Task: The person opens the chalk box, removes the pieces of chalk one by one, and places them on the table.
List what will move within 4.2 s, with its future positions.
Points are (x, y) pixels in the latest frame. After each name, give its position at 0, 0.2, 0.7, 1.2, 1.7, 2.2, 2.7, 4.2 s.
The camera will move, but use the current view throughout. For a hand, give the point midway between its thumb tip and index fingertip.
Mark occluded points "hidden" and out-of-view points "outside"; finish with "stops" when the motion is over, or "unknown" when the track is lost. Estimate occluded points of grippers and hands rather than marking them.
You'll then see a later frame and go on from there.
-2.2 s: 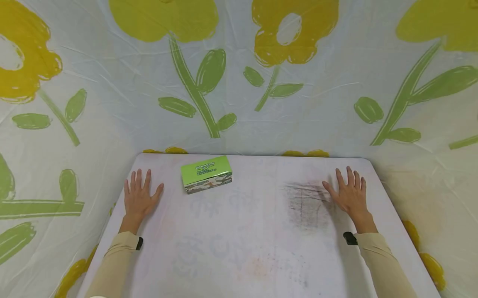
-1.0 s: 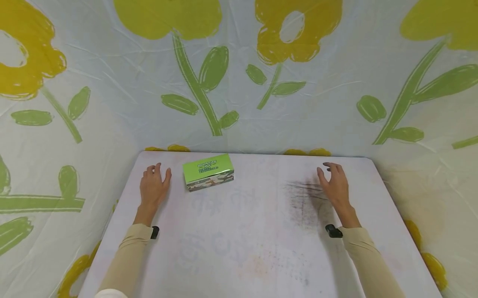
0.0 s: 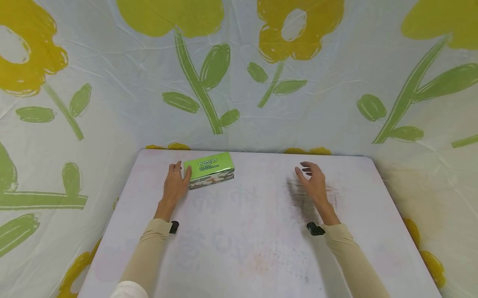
green cardboard chalk box: (209, 171) (209, 171) (215, 170) (223, 172) (231, 174) (235, 175) (237, 177) (238, 191)
left hand: (193, 164) (196, 165) (202, 165) (210, 166) (218, 167) (224, 173) (225, 175) (226, 189)
right hand: (306, 167) (301, 168) (290, 168) (279, 169) (269, 170) (265, 170) (264, 172) (267, 189)

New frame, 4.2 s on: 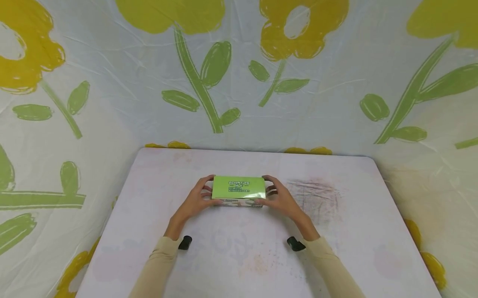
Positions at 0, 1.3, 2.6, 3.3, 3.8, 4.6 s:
right hand: (267, 189) (251, 192) (258, 182) (272, 182) (271, 177) (270, 175)

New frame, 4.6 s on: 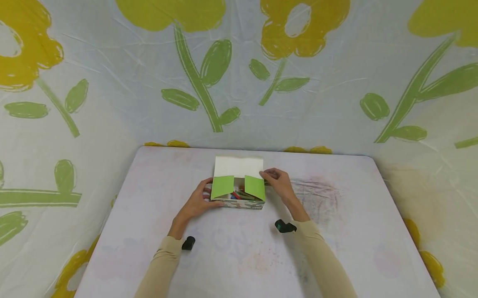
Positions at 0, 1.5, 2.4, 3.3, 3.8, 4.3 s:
left hand: (225, 191) (227, 190) (220, 190) (215, 198) (218, 200) (221, 201)
right hand: (270, 174) (267, 190) (274, 194) (277, 200) (273, 202) (273, 203)

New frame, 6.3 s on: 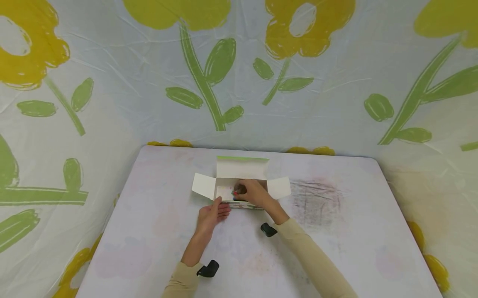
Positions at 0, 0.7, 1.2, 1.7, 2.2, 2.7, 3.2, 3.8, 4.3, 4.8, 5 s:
red chalk stick: (237, 193) (244, 186) (255, 179) (271, 171) (288, 167) (301, 170) (300, 179) (299, 185) stops
right hand: (242, 194) (248, 184) (264, 171) (282, 162) (300, 158) (312, 162) (312, 172) (309, 177) (310, 171) (303, 163) (297, 162)

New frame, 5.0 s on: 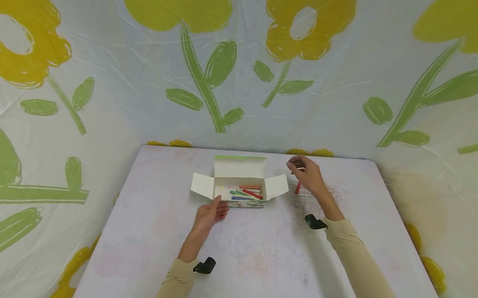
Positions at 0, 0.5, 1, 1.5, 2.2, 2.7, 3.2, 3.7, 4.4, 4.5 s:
white chalk stick: (247, 194) (247, 194) (247, 194) hidden hidden (242, 194) (247, 184) (259, 179) (284, 167) (287, 166)
right hand: (296, 163) (276, 169) (258, 182) (248, 193) (249, 197) (251, 196) (253, 184) (264, 174) (293, 162) (297, 161)

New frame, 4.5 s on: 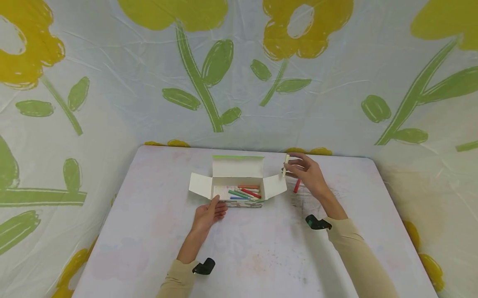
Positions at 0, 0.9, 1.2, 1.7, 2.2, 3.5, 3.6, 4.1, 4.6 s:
white chalk stick: (285, 166) (305, 179) (305, 184) stops
right hand: (295, 160) (316, 174) (316, 179) (313, 181) (310, 172) (258, 181) (255, 183) (247, 193) (249, 191)

